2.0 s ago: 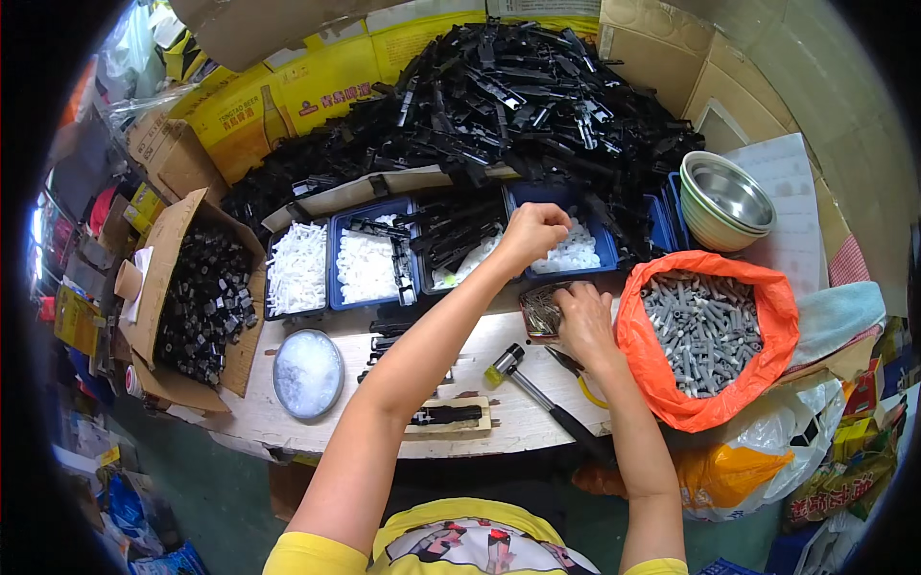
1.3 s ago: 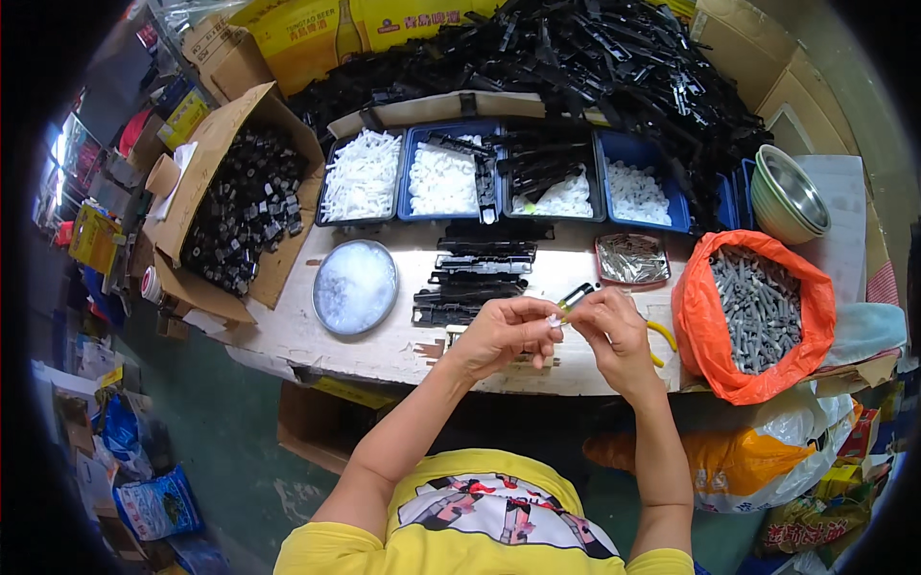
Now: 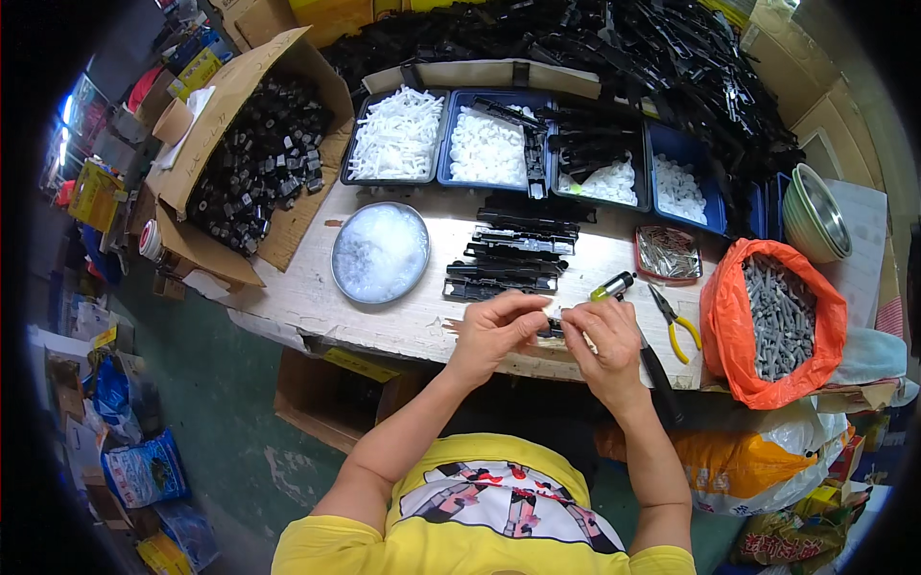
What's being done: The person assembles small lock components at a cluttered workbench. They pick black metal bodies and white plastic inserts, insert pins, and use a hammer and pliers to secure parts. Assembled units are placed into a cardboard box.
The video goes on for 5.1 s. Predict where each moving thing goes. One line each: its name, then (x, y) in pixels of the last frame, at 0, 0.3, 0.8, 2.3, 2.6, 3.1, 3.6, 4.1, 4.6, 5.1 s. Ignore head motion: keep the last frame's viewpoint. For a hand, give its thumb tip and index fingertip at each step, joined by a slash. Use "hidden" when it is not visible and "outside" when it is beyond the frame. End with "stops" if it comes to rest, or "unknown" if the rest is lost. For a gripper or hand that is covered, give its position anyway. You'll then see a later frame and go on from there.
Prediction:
white plastic rod: hidden hidden hidden hidden hidden hidden (390, 131) (341, 240) (343, 247) (483, 300)
gray plastic sleeve: hidden hidden hidden hidden hidden hidden hidden hidden (672, 299) (537, 320)
left hand: (540, 318)/(546, 303) (519, 330)/(521, 316) (525, 333)/(525, 327) (390, 119)/(391, 114) (391, 127)/(394, 122) (410, 149)/(406, 137) (395, 139)/(393, 134) (341, 241)/(339, 236) (338, 247)/(338, 246) (482, 302)/(489, 289)
right hand: (565, 328)/(567, 317) (550, 329)/(551, 325) (553, 332)/(551, 329) (782, 314)/(785, 311) (787, 312)/(788, 318) (786, 311)/(791, 310) (788, 308)/(792, 309) (785, 300)/(792, 286) (686, 313)/(687, 294) (544, 332)/(544, 313)

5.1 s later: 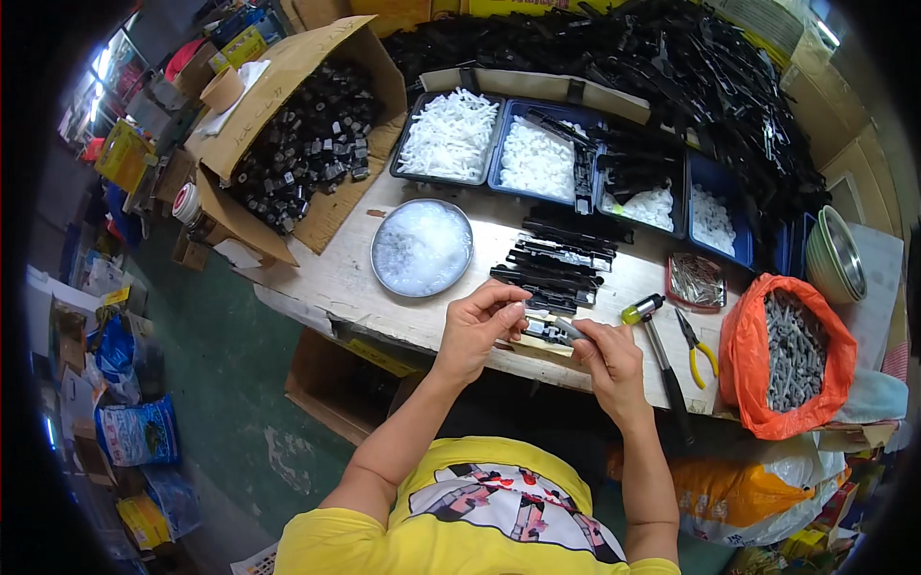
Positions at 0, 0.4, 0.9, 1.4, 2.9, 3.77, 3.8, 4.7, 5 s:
white plastic rod: (521, 306) (540, 319) (549, 337) (556, 345) hidden hidden hidden hidden hidden
gray plastic sleeve: (570, 331) (567, 332) (570, 344) (575, 349) (594, 346) stops
left hand: (520, 308)/(528, 296) (529, 319)/(536, 309) (534, 337)/(544, 327) (539, 349)/(547, 340) (562, 345)/(566, 320) (558, 346)/(563, 342) stops
right hand: (575, 344)/(577, 325) (575, 348)/(576, 331) (579, 355)/(572, 342) (587, 356)/(575, 350) (610, 351)/(611, 353) (605, 347)/(613, 351) (605, 348)/(614, 353) (741, 222)/(752, 214) (737, 224)/(747, 212)

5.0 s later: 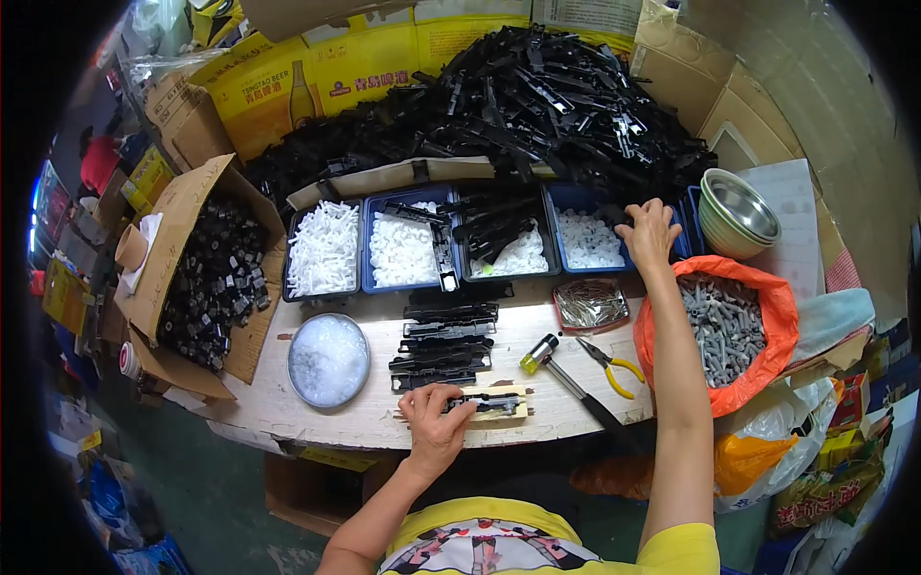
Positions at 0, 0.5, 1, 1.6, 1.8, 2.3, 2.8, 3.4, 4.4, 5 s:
hammer with yellow tip and black grip: (581, 397) (581, 397) (581, 397) (586, 393) (576, 411) (565, 440) (565, 437) (539, 414) (518, 423) (567, 393)
flat black cover plate: (633, 216) (467, 391) (457, 402) (473, 403) (473, 403) (473, 403) (473, 403) (473, 403) (473, 403) (475, 395)
left hand: (468, 414)/(472, 407) (451, 422)/(431, 393) (447, 419)/(431, 391) (447, 414)/(474, 398) (445, 415)/(478, 401) (452, 417)/(479, 399) (455, 417)/(477, 398) (443, 411)/(452, 379) (408, 425)/(388, 376) (472, 406)/(480, 378)
right hand: (623, 231)/(629, 215) (499, 402)/(491, 379) (481, 411)/(470, 393) (573, 385)/(573, 369) (562, 403)/(562, 392) (533, 426)/(546, 425) (532, 424)/(544, 423) (504, 392)/(521, 397) (472, 417)/(486, 414) (598, 370)/(605, 358)

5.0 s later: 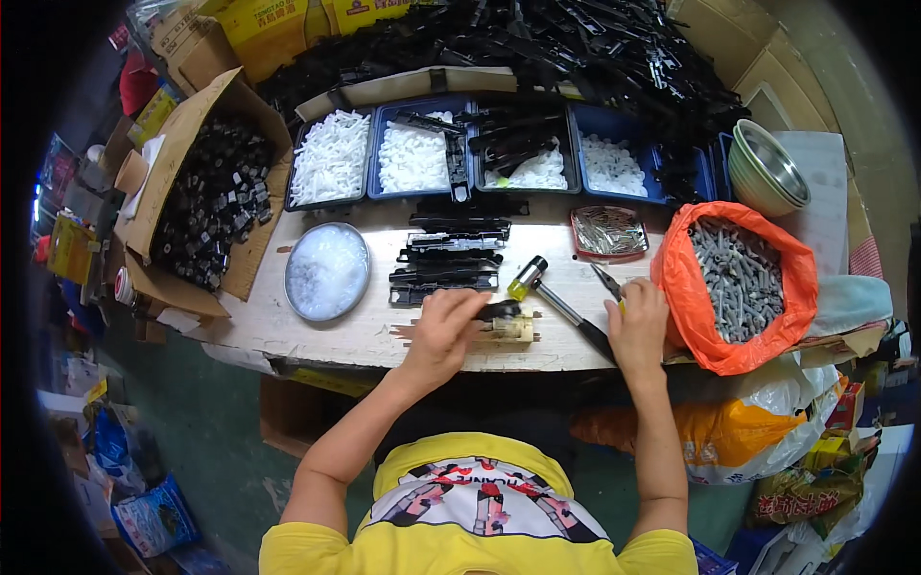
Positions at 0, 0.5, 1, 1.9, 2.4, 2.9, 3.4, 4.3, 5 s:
yellow-handled pliers: (622, 298) (620, 315) (516, 365) (488, 386) (560, 323) (642, 269) (613, 276) stops
first black lock body: (479, 313) (450, 344) (442, 353) (418, 402) hidden hidden hidden hidden hidden
flat black cover plate: (479, 310) (451, 347) (442, 354) (418, 404) hidden hidden hidden hidden hidden
small black and silver block: hidden hidden hidden hidden hidden hidden (262, 287) (256, 308) (446, 285)
bunch of black lock bodies: (450, 262) (450, 262) (450, 262) (450, 262) (450, 262) (450, 262) (450, 262) (448, 254) (463, 240)
left hand: (475, 325)/(486, 292) (454, 314)/(463, 295) (458, 344)/(468, 328) (443, 366)/(456, 372) (321, 394)/(306, 376) (278, 202)/(273, 197) (284, 291)/(275, 281) (262, 311)/(255, 299) (449, 293)/(447, 274)
right hand: (611, 303)/(619, 291) (622, 310)/(623, 315) (517, 381)/(530, 367) (503, 398)/(516, 389) (563, 323)/(581, 321) (637, 275)/(651, 278) (497, 300)/(482, 294) (493, 235)/(492, 232) (483, 192)/(465, 188)

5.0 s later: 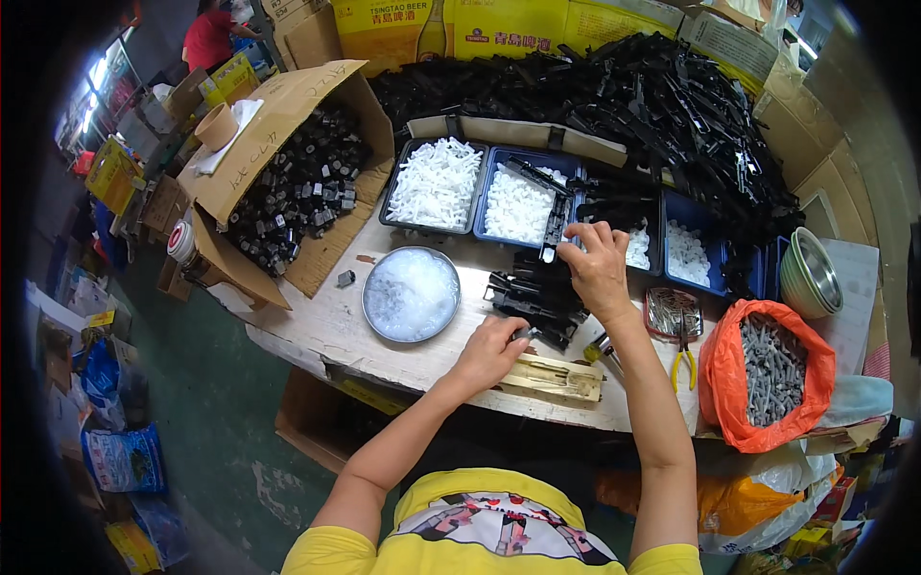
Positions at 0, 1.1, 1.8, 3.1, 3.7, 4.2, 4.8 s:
small black and silver block: (521, 333) (488, 356) (521, 363) (514, 366) (514, 366) hidden hidden
second black lock body: (555, 227) (545, 366) (553, 375) (564, 376) stops
small white plastic roller: hidden hidden hidden hidden (526, 228) (551, 347) (548, 351)
left hand: (525, 342)/(525, 324) (492, 366)/(487, 351) (518, 371)/(524, 353) (533, 204)/(524, 200) (523, 225)/(525, 222) (540, 344)/(548, 333) (544, 356)/(553, 340)
right hand: (577, 256)/(563, 249) (549, 385)/(539, 371) (559, 368)/(551, 359) (663, 308)/(663, 302) (667, 315)/(666, 308) (573, 352)/(573, 342) (559, 351)/(558, 341)

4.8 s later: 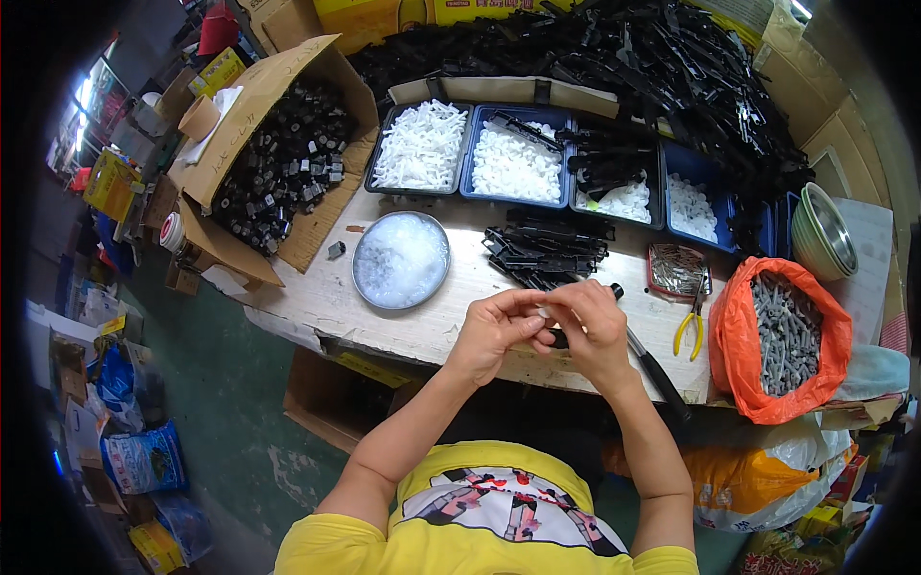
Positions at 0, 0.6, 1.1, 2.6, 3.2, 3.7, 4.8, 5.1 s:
small white plastic insert: hidden hidden hidden (572, 316) (554, 332) (552, 335) (536, 335) (536, 336)
third thin metal pin: hidden hidden hidden (582, 313) (561, 324) (558, 330) hidden hidden
left hand: (539, 318)/(548, 301) (530, 335)/(534, 313) (527, 334)/(532, 319) (566, 319)/(574, 309) (550, 334)/(561, 323) (545, 339)/(556, 328) (535, 350)/(540, 326) (534, 346)/(541, 327)
right hand: (555, 312)/(553, 301) (543, 325)/(547, 321) (546, 335)/(542, 327) (599, 315)/(595, 308) (574, 324)/(572, 319) (570, 329)/(571, 324) (562, 346)/(555, 335) (575, 343)/(566, 331)

